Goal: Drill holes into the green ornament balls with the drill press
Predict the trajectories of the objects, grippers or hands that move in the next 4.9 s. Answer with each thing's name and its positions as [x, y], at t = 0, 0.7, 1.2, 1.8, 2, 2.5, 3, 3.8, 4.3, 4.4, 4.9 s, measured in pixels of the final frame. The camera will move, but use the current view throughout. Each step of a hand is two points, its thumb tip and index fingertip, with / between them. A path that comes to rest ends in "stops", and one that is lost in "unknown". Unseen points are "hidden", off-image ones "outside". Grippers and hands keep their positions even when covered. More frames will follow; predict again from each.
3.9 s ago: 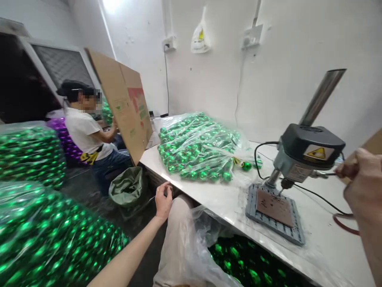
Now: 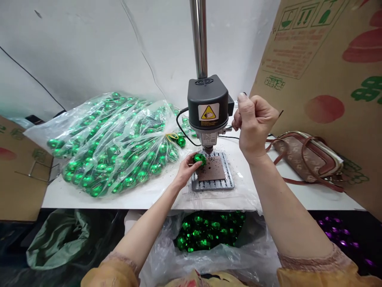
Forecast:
shiny green ornament ball: [199, 160] [203, 160] [206, 162] [210, 164] [210, 164] [210, 164] [210, 164] [211, 220] hidden hidden hidden
shiny green ornament ball: [181, 141] [181, 141] [181, 141] [181, 141] [181, 141] [181, 141] [181, 141] [181, 141] [183, 139] [185, 140] [190, 156]
left hand: [202, 161]/[199, 152] [205, 162]/[202, 151] [210, 167]/[205, 153] [215, 168]/[209, 158] [215, 168]/[208, 158] [215, 170]/[209, 158] [215, 170]/[209, 158] [218, 235]/[215, 215] [187, 143]/[187, 141] [190, 143]/[188, 139] [189, 154]/[187, 150]
right hand: [240, 95]/[245, 121] [241, 95]/[246, 120] [242, 94]/[246, 121] [239, 97]/[246, 123] [242, 111]/[244, 136] [242, 130]/[250, 148] [239, 142]/[249, 156] [237, 90]/[244, 114] [237, 92]/[241, 116] [236, 91]/[241, 115] [238, 90]/[245, 115]

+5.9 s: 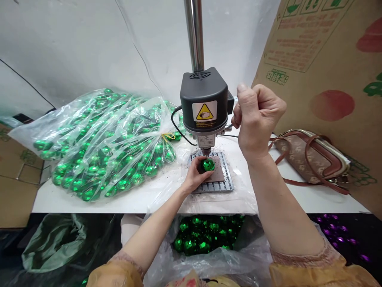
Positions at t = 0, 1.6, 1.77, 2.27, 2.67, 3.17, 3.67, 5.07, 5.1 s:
shiny green ornament ball: [208, 165] [206, 165] [201, 174] hidden hidden hidden hidden hidden hidden
shiny green ornament ball: hidden hidden hidden [175, 136] [177, 142] [181, 152] [199, 160] [207, 165] [207, 165]
left hand: [214, 171]/[207, 159] [214, 171]/[206, 159] [212, 183]/[204, 171] [181, 158]/[185, 155] unknown
right hand: [240, 85]/[248, 114] [245, 116]/[252, 142] [240, 92]/[248, 120] [242, 92]/[246, 119] [240, 93]/[245, 121] [241, 95]/[245, 122] [244, 93]/[245, 124] [245, 124]/[252, 148] [246, 126]/[252, 149]

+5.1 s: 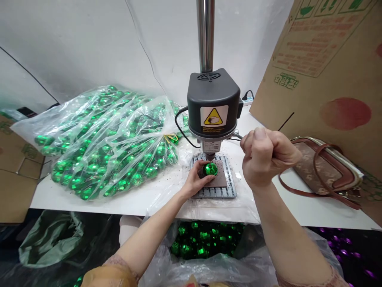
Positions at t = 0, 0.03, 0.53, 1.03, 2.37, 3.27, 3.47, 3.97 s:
drill press feed lever: [241, 138] [240, 138] [240, 141] [239, 144] [237, 130] [241, 133] stops
shiny green ornament ball: hidden hidden hidden hidden hidden [196, 161] [202, 162] [207, 167]
right hand: [258, 132]/[263, 158] [258, 134]/[263, 159] [250, 150]/[261, 169] [246, 156]/[258, 175] [254, 97]/[256, 126] [257, 94]/[257, 128] stops

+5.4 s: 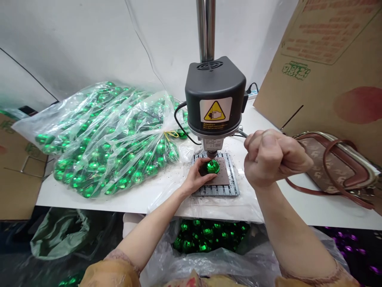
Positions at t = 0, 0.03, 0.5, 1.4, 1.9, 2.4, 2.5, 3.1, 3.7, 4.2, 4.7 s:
drill press feed lever: [245, 136] [245, 136] [245, 138] [245, 129] [244, 128] [243, 125] [243, 125] [247, 127] [248, 128] [246, 135] [246, 138]
shiny green ornament ball: [213, 167] [212, 167] [213, 167] [196, 178] hidden hidden hidden hidden hidden hidden hidden
shiny green ornament ball: [183, 134] [183, 134] [183, 134] [183, 134] [183, 134] [184, 134] [181, 136] [206, 164] [213, 168] stops
left hand: [216, 175]/[210, 161] [216, 175]/[210, 161] [217, 175]/[210, 161] [192, 175]/[192, 171] [185, 170]/[190, 167] [192, 134]/[189, 129] [189, 136]/[186, 133] [208, 166]/[203, 156] [218, 174]/[212, 160] stops
right hand: [262, 137]/[271, 162] [262, 137]/[271, 163] [256, 147]/[268, 168] [267, 81]/[272, 117] [266, 82]/[268, 118] [264, 83]/[265, 121] [266, 82]/[267, 120] [265, 81]/[266, 120] [268, 82]/[268, 122] [267, 132]/[270, 160] [256, 147]/[270, 170]

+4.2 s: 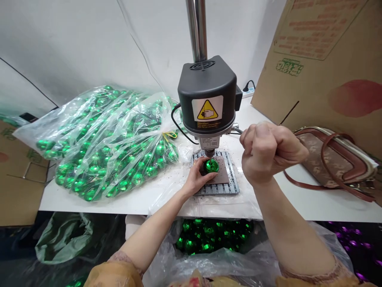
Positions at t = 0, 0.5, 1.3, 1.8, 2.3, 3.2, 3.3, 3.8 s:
shiny green ornament ball: [211, 167] [211, 167] [207, 198] hidden hidden hidden hidden hidden
shiny green ornament ball: hidden hidden hidden hidden [183, 135] [206, 164] [209, 166] [211, 167]
left hand: [217, 174]/[211, 159] [217, 174]/[211, 160] [217, 206]/[212, 187] [184, 146]/[187, 144] [187, 136]/[186, 130] [210, 170]/[208, 159] [213, 171]/[211, 160] [216, 172]/[209, 160]
right hand: [258, 129]/[264, 156] [250, 144]/[266, 166] [257, 92]/[263, 127] [259, 97]/[259, 131] [256, 100]/[263, 135] [259, 102]/[264, 135] [260, 102]/[263, 135] [259, 113]/[267, 143]

